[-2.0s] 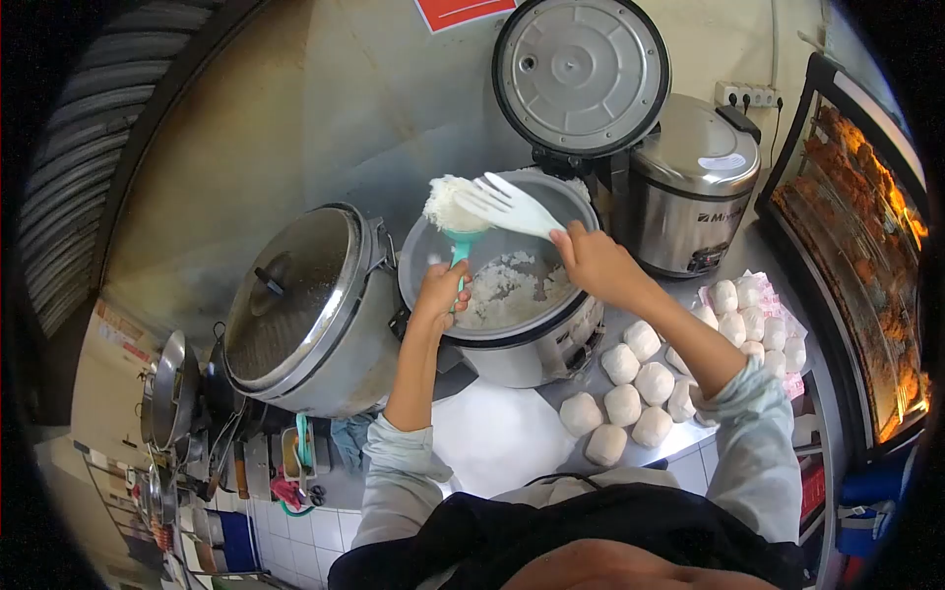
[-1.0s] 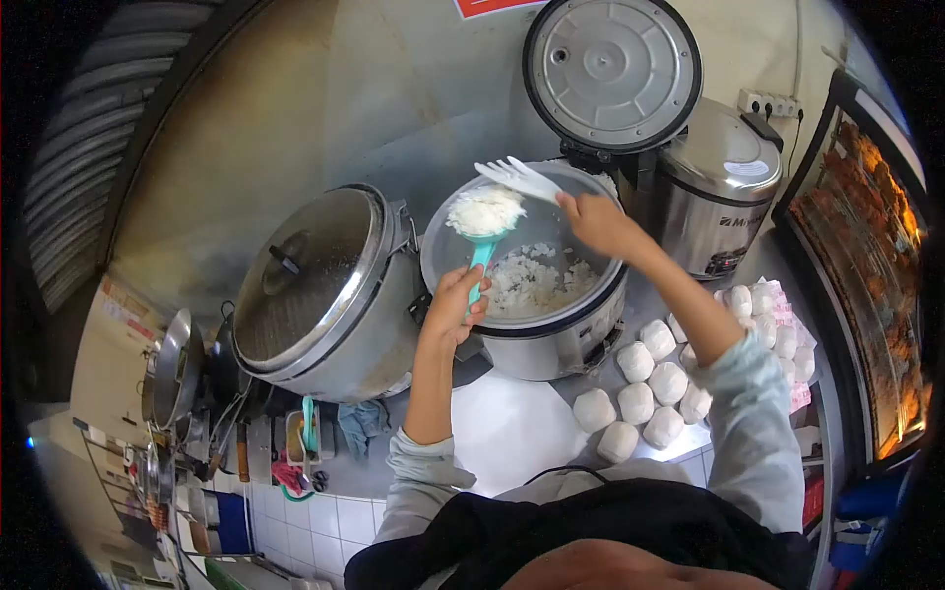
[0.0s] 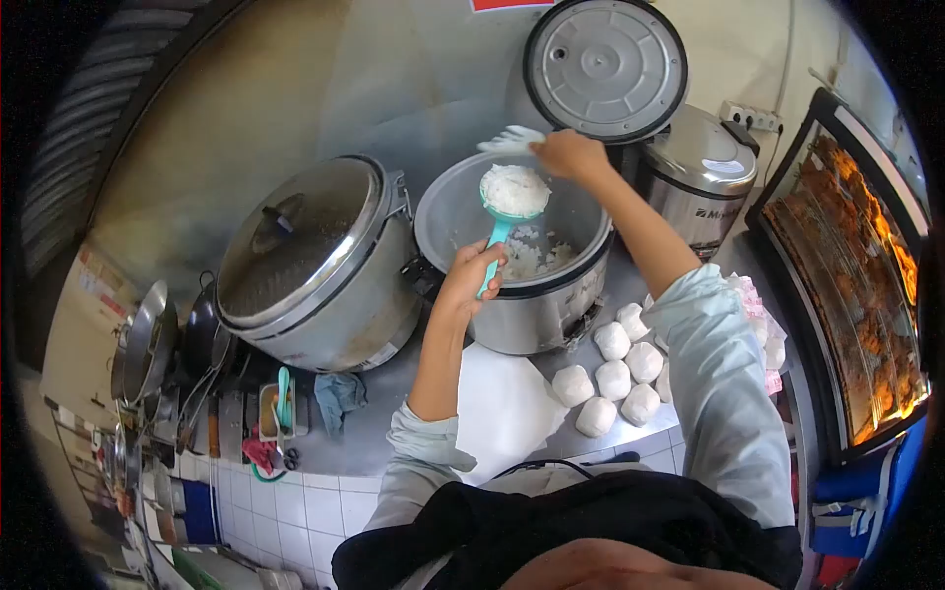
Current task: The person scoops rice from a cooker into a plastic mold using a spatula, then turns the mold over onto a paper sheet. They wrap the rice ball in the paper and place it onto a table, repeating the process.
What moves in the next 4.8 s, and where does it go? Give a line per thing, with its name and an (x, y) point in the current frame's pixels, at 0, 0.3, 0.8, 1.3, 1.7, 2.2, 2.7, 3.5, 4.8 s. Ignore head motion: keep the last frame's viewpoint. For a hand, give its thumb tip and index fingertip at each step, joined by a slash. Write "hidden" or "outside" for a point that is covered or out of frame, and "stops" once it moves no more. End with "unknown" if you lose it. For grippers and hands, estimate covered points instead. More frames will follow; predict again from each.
teal plastic rice mold: (509, 215) (433, 275) (483, 413) (467, 405) (397, 400) stops
white slotted rice spatula: (515, 142) (531, 186) (550, 249) stops
white paper wrapper: (505, 406) (505, 406) (505, 406) (505, 406) (484, 420) (481, 423) (479, 420) (483, 432) (468, 428)
molded rice portion: (514, 190) (439, 249) (469, 345) (490, 410) (490, 410) (490, 410) (490, 410) (490, 410) hidden
left hand: (502, 245)/(502, 252) (411, 313)/(433, 327) (458, 442)/(460, 425) (455, 443)/(441, 424) (395, 431)/(383, 415) (483, 480)/(481, 466) (476, 468)/(476, 464) (435, 435)/(434, 437) (479, 450)/(466, 435)
right hand: (538, 150)/(550, 154) (549, 239)/(559, 230) (548, 248)/(557, 241) (511, 473)/(506, 460) (511, 471)/(507, 465) (503, 464)/(506, 460) (506, 466)/(506, 459) (517, 415)/(523, 416) (492, 443)/(475, 431)

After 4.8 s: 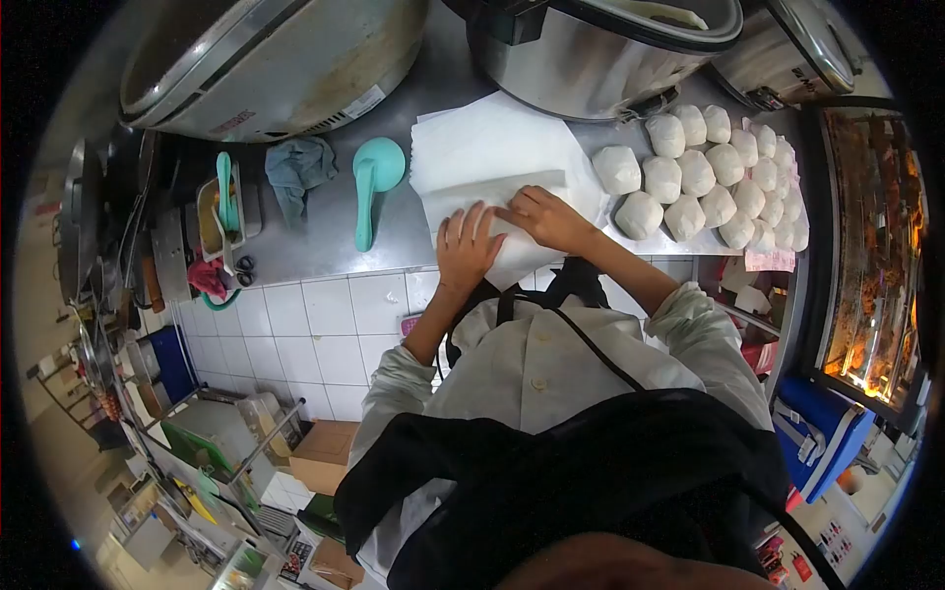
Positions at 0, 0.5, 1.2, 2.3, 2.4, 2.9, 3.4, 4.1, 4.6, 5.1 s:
teal plastic rice mold: (376, 167) (376, 167) (376, 167) (376, 167) (376, 167) (376, 167) (358, 180) (367, 154) outside outside
white slotted rice spatula: (667, 15) (667, 15) (667, 15) (667, 15) (667, 15) (667, 15) (667, 15) (596, 3) (602, 11) (631, 2)
white paper wrapper: (495, 204) (498, 204) (500, 206) (659, 169) (679, 173) (809, 173) (804, 173) hidden hidden hidden
left hand: (501, 235)/(487, 213) (463, 219)/(459, 210) (472, 228)/(475, 211) (646, 209)/(645, 158) (665, 210)/(659, 156) (567, 163)/(560, 142) (356, 231)/(314, 240) (378, 170)/(363, 175) outside outside
right hand: (522, 227)/(501, 209) (532, 207)/(533, 192) (530, 207)/(525, 194) (643, 187)/(659, 153) (670, 190)/(676, 160) (806, 167)/(813, 183) (858, 162)/(850, 168) (566, 2)/(572, 16) (582, 23)/(603, 32) outside

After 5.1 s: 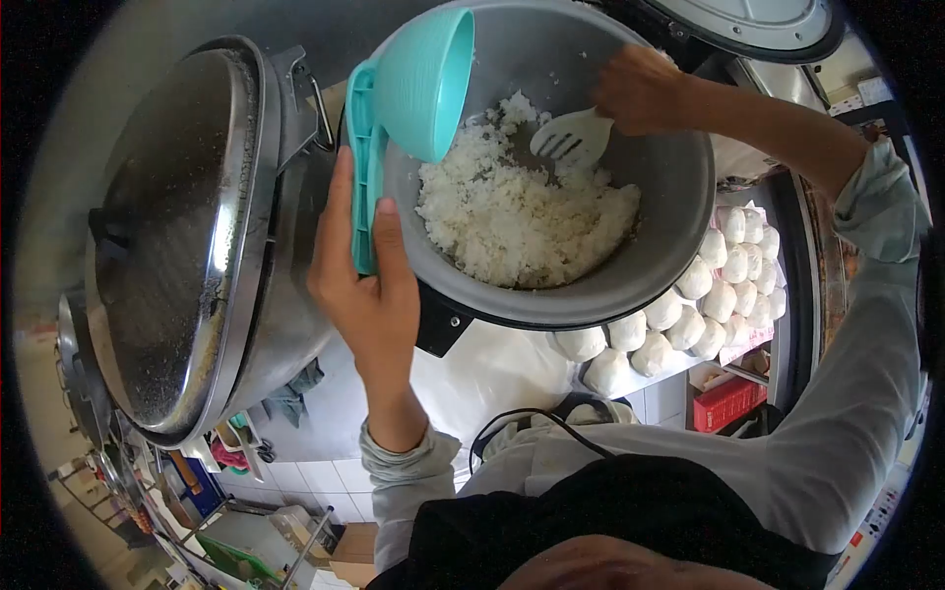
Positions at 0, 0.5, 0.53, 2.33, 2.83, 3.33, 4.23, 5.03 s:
teal plastic rice mold: (416, 88) (396, 97) (397, 98) hidden hidden (491, 69) (566, 100) (518, 98)
white slotted rice spatula: (576, 139) (553, 201) (552, 203) hidden hidden (600, 56) (605, 53) (669, 51)
molded rice portion: hidden hidden hidden hidden hidden (512, 23) (570, 84) (526, 60)
left hand: (382, 203)/(346, 153) (369, 217)/(330, 175) (371, 218)/(332, 176) unknown
right hand: (612, 115)/(630, 100) (560, 178)/(582, 168) (557, 182)/(580, 173) unknown

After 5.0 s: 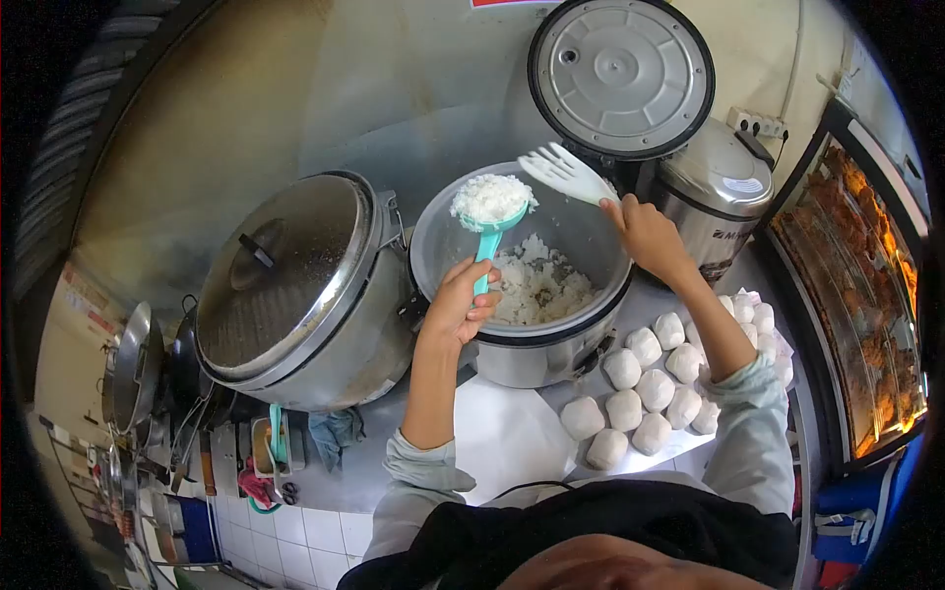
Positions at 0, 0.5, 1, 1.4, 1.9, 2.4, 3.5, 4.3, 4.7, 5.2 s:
teal plastic rice mold: (492, 220) (509, 227) (463, 209) (463, 213) (426, 366) (488, 456) (407, 439) (389, 437) stops
white slotted rice spatula: (570, 176) (484, 177) (587, 212) (538, 177) (556, 281) (575, 266) stops
white paper wrapper: (509, 435) (509, 435) (509, 435) (509, 435) (509, 435) (509, 435) (491, 455) (495, 462) (494, 463) (494, 471)
molded rice portion: (492, 199) (511, 216) (460, 190) (462, 194) (428, 357) hidden (487, 455) stops
left hand: (491, 262)/(494, 263) (510, 268)/(508, 273) (464, 258)/(478, 255) (461, 269)/(478, 266) (404, 426)/(429, 403) (464, 496)/(468, 471) (410, 468)/(399, 465) (490, 519)/(495, 512) (492, 523)/(495, 520) (462, 510)/(465, 509)
right hand: (602, 207)/(627, 219) (532, 212)/(564, 204) (624, 234)/(652, 227) (574, 214)/(597, 229) (558, 277)/(568, 261) (571, 366)/(571, 359) (548, 490)/(539, 481) (543, 503)/(531, 491) (542, 499)/(539, 494) (544, 477)/(542, 472)

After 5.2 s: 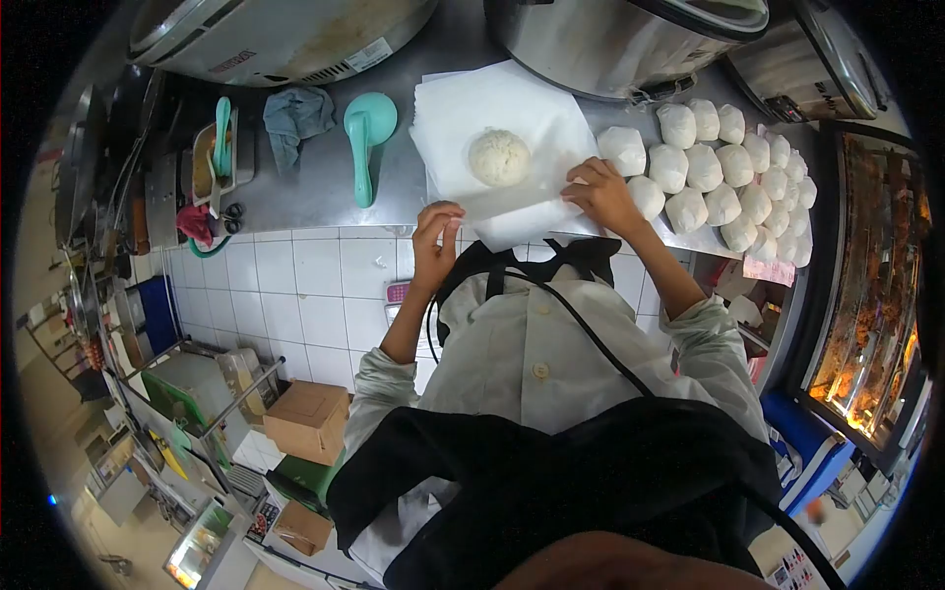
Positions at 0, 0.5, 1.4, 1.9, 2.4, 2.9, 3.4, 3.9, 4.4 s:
white paper wrapper: (506, 177) (501, 182) (496, 177) (498, 178) (498, 174) (497, 180) (472, 173) (657, 353) (694, 417)
left hand: (457, 222)/(461, 221) (428, 181)/(428, 187) (501, 208)/(510, 181) (479, 206)/(470, 184) (468, 179)/(451, 161) (464, 204)/(472, 191) (469, 212)/(463, 181) (633, 372)/(648, 335) (692, 430)/(693, 416)
right hand: (569, 204)/(568, 196) (556, 176)/(566, 178) (518, 177)/(499, 171) (525, 208)/(519, 177) (527, 163)/(536, 143) (518, 191)/(522, 175) (469, 208)/(511, 171) (652, 398)/(704, 385) (690, 430)/(709, 420)

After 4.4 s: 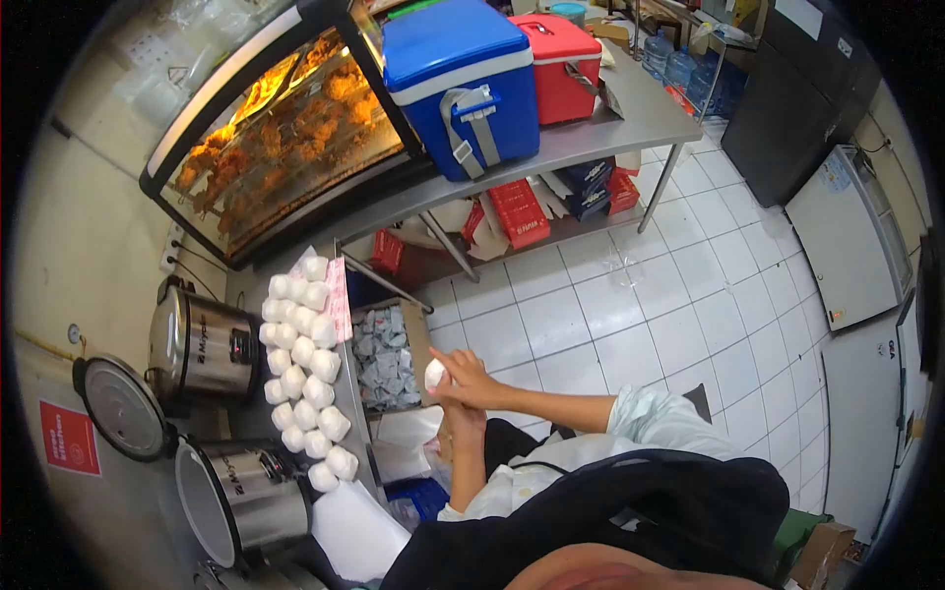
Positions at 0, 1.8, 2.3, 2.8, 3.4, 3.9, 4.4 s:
left hand: (441, 377)/(446, 361) (323, 416)/(322, 407) (375, 574)/(373, 568) outside/(340, 588) (335, 479)/(306, 479) (331, 472)/(302, 463) (316, 475)/(302, 471)
right hand: (432, 394)/(431, 352) (376, 380)/(402, 393) (298, 415)/(289, 414) (181, 444)/(175, 437) (315, 423)/(293, 423) (301, 386)/(279, 381) (289, 398)/(273, 381)

